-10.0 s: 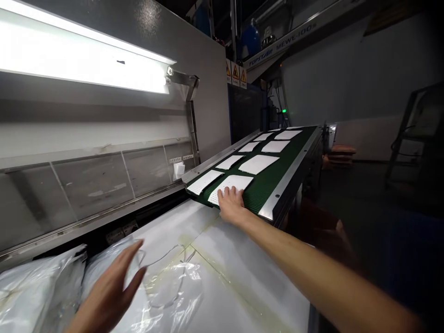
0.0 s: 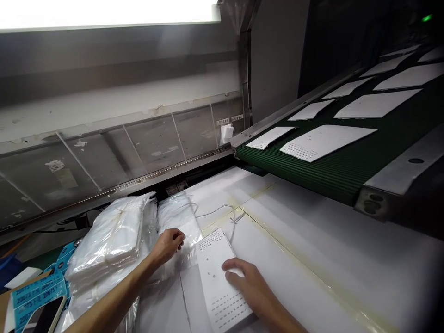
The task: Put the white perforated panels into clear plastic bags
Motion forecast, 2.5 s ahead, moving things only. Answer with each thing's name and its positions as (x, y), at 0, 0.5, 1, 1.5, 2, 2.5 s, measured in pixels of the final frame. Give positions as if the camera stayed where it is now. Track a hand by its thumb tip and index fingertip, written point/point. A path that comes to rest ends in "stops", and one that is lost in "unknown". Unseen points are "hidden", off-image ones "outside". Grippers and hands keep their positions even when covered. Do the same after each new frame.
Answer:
wide white perforated panel: (222, 280) (198, 292) (201, 296) (195, 288) (189, 292) (193, 296)
clear plastic bag: (177, 259) (172, 260) (175, 260) (175, 259) (185, 270) (194, 282)
left hand: (184, 236)/(185, 243) (191, 238)/(193, 243) (189, 237)/(189, 242) (190, 232)/(189, 239) (188, 234)/(188, 240) (201, 257)/(202, 260)
right hand: (232, 272)/(227, 267) (211, 301)/(201, 295) (213, 302)/(205, 296) (205, 295)/(195, 287) (199, 288)/(188, 281) (203, 285)/(194, 274)

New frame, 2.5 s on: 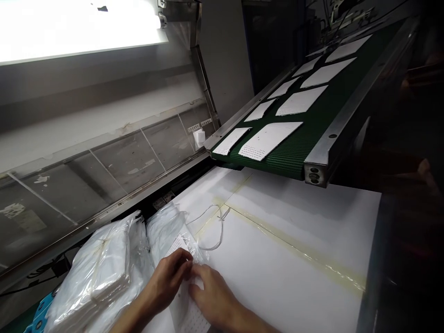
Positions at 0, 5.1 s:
left hand: (191, 260)/(192, 264) (221, 165)/(216, 150)

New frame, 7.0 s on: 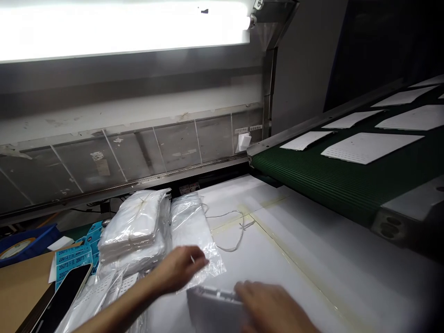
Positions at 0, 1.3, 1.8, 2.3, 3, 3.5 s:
wide white perforated panel: (216, 312) (243, 297) (229, 312) (226, 313) (228, 302) (229, 287)
clear plastic bag: (194, 236) (197, 258) (204, 280) (209, 289) (221, 291) (225, 281)
left hand: (208, 263)/(208, 270) (207, 253)/(206, 261) (216, 263)/(213, 270) (218, 262)/(214, 271) (221, 272)/(216, 283) (198, 246)/(189, 236)
right hand: (249, 324)/(238, 306) (257, 299)/(251, 274) outside/(236, 304) outside/(222, 311) (238, 320)/(246, 265) (246, 311)/(240, 284)

